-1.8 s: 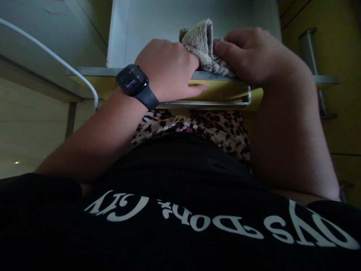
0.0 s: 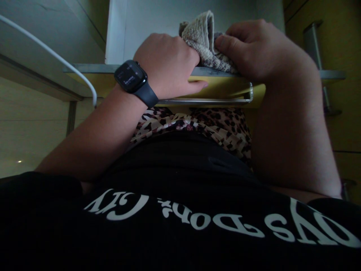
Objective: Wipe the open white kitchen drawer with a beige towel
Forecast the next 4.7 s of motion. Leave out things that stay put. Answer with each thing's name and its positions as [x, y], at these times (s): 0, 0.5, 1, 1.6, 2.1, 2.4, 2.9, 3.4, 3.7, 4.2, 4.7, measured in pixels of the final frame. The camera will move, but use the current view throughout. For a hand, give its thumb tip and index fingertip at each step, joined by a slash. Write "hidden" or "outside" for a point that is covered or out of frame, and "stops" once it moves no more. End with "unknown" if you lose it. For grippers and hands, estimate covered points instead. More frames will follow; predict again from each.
right hand: [217, 43]/[232, 56] [216, 40]/[232, 56] [217, 43]/[230, 56] [216, 43]/[231, 56] [217, 43]/[228, 58] [216, 43]/[226, 58] [216, 41]/[230, 57] [217, 42]/[227, 59] [217, 42]/[229, 57] [215, 42]/[225, 59] [216, 41]/[231, 57]

